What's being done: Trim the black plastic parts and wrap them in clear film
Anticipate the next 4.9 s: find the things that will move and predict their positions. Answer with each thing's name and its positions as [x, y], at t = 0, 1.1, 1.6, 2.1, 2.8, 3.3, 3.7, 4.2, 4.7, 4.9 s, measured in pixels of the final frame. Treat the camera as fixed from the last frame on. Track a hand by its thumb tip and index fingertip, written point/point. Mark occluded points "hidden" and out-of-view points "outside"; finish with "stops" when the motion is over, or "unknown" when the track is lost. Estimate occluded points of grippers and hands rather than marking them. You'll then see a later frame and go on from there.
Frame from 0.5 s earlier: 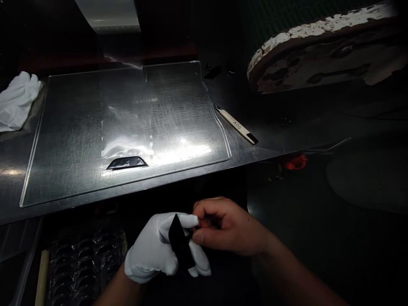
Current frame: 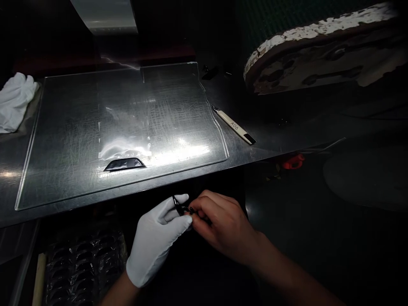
black trapezoid plastic part: [178, 206] hidden hidden hidden hidden [157, 238] [157, 236] [161, 233] [163, 223] [156, 225]
cream utility knife: [235, 127] [235, 127] [235, 127] [235, 127] [245, 138] [184, 217] [180, 216] [179, 217] [182, 235] [182, 230]
right hand: [195, 213]/[192, 214] [274, 199]/[261, 197] unknown

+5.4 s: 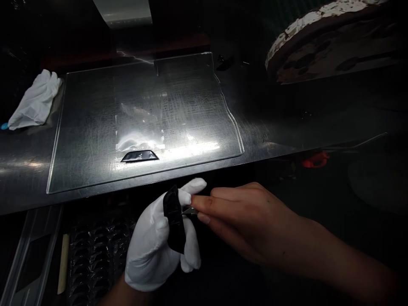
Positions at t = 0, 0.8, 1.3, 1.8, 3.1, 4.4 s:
black trapezoid plastic part: [174, 219] [173, 220] [174, 214] [179, 216] [158, 194] [158, 199]
cream utility knife: [193, 212] [194, 215] [215, 194] [196, 189] [201, 200] [211, 197]
left hand: [168, 213]/[197, 194] [164, 209]/[195, 192] [168, 207]/[191, 190] [180, 214]/[195, 213] [155, 188]/[163, 177] [160, 197]/[159, 180]
right hand: [205, 219]/[186, 210] [205, 223]/[185, 210] [225, 204]/[198, 187] [209, 195]/[188, 179] [211, 206]/[207, 207] [224, 206]/[209, 205]

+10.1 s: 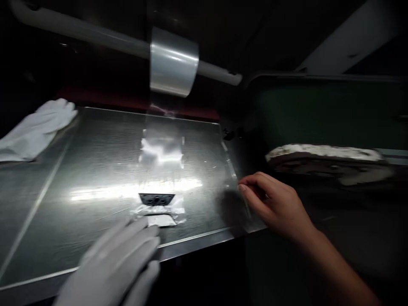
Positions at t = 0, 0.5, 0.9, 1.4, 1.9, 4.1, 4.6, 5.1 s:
cream utility knife: [267, 194] [267, 188] [156, 203] [217, 204] [253, 199] stops
left hand: [146, 263]/[157, 240] [125, 219]/[124, 207] [140, 211]/[141, 201] [140, 214]/[140, 203] [155, 224]/[171, 210] unknown
right hand: [241, 187]/[238, 187] [268, 192]/[260, 183] [172, 207]/[157, 200] [234, 210]/[220, 202] [227, 205]/[212, 195] [160, 297]/[154, 289] [158, 302]/[151, 295] [170, 300]/[162, 297]

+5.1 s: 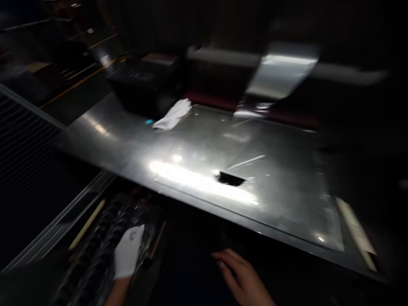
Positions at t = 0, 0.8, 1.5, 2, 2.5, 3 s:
black trapezoid plastic part: [231, 179] [240, 181] [251, 194] [251, 193] [260, 187] [254, 163]
clear film strip: [245, 146] [247, 148] [255, 156] [253, 154] [260, 150] [262, 138]
right hand: [219, 262]/[211, 257] [251, 270]/[239, 262] [248, 272]/[236, 265] [244, 270]/[232, 264] [245, 271]/[234, 264] [297, 243]/[290, 212]

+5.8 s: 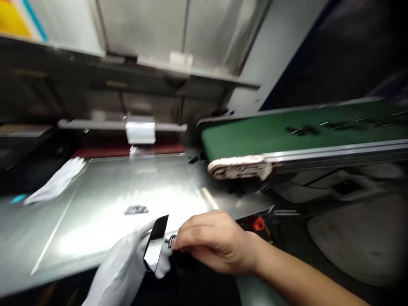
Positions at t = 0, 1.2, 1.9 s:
black trapezoid plastic part: [156, 244] [155, 273] [155, 282]
left hand: [135, 241]/[165, 232] [148, 265]/[166, 250] [154, 282]/[168, 260]
right hand: [190, 238]/[177, 241] [168, 265]/[166, 265] [172, 277]/[164, 261]

